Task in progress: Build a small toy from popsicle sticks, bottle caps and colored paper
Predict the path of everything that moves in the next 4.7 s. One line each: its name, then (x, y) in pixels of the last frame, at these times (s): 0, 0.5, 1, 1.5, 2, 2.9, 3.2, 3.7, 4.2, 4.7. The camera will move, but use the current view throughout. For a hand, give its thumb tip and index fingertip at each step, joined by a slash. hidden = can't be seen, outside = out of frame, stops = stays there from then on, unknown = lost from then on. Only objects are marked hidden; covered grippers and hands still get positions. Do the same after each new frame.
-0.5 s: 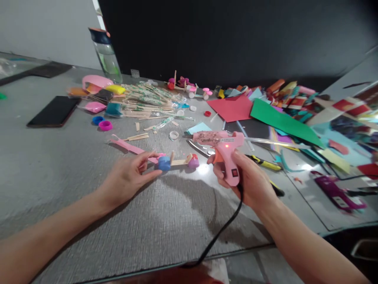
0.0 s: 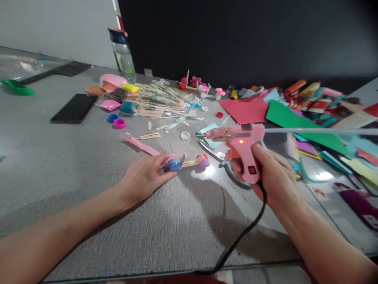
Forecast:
pink hot glue gun: (242, 144) (239, 164) (243, 157) (234, 165) (227, 171) (223, 163) (228, 166) (228, 173) (224, 181) (226, 187)
popsicle stick toy with bottle cap wheels: (188, 163) (180, 160) (181, 160) (181, 159) (181, 160) (182, 160) (182, 160) (180, 161) stops
short pink paper strip: (168, 159) (165, 162) (166, 166) (164, 166) (167, 169) (165, 169) (166, 170) (167, 178) (171, 184) (171, 186)
left hand: (174, 171)/(175, 159) (172, 177)/(161, 171) (172, 177)/(165, 167) (172, 176)/(165, 164) (170, 176)/(166, 165) (169, 174)/(166, 163) (170, 173)/(167, 166) (166, 176)/(162, 173) (162, 182)/(159, 182) (161, 183)/(161, 183)
right hand: (250, 144)/(235, 156) (245, 167)/(231, 169) (249, 162)/(223, 166) (240, 169)/(217, 173) (232, 176)/(213, 187) (228, 169)/(212, 176) (230, 172)/(215, 184) (232, 180)/(215, 190) (226, 188)/(211, 201) (227, 196)/(213, 202)

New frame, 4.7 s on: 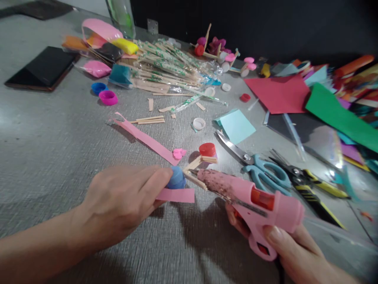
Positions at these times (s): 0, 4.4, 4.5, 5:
pink hot glue gun: (254, 207) (243, 204) (243, 202) (242, 200)
short pink paper strip: (176, 195) (166, 179) stops
left hand: (162, 192)/(162, 189) (174, 183)/(168, 169) stops
right hand: (258, 225)/(231, 223) (248, 226)/(245, 236) (251, 222)/(245, 234) (249, 216)/(243, 233)

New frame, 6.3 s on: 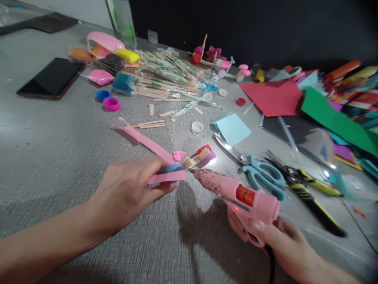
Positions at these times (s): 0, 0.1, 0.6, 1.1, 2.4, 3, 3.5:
pink hot glue gun: (243, 201) (246, 200) (238, 198) (243, 199) (237, 188) (240, 188) (245, 188)
right hand: (245, 219)/(243, 231) (250, 216)/(243, 228) (246, 212)/(236, 227) (254, 215)/(239, 229) (250, 201)/(237, 218) (251, 203)/(236, 220) (254, 200)/(243, 220)

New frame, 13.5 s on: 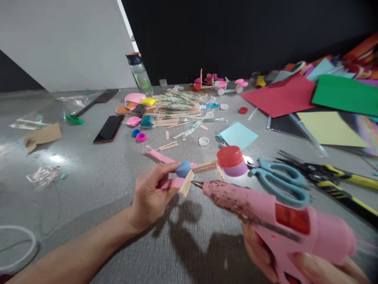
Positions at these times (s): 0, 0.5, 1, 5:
pink hot glue gun: hidden hidden (286, 205) (157, 145)
popsicle stick toy with bottle cap wheels: (206, 167) (205, 167) (193, 153) hidden
short pink paper strip: (172, 184) (172, 183) (166, 170) hidden
long pink paper strip: (161, 157) (161, 157) (161, 157) (127, 190)
left hand: (180, 181)/(179, 166) (179, 181)/(179, 167) (180, 170)/(176, 159) outside

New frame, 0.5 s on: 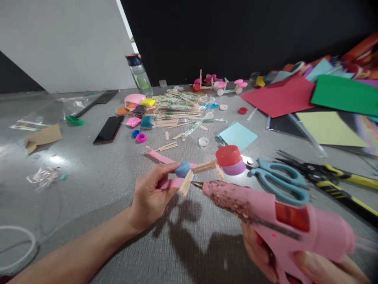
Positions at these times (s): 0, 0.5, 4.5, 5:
pink hot glue gun: hidden (285, 205) (157, 146) (108, 164)
popsicle stick toy with bottle cap wheels: (205, 167) (193, 154) hidden outside
short pink paper strip: (172, 184) (166, 171) hidden hidden
long pink paper strip: (160, 157) (160, 157) (127, 191) (122, 195)
left hand: (179, 181)/(179, 167) (180, 170)/(176, 160) outside outside

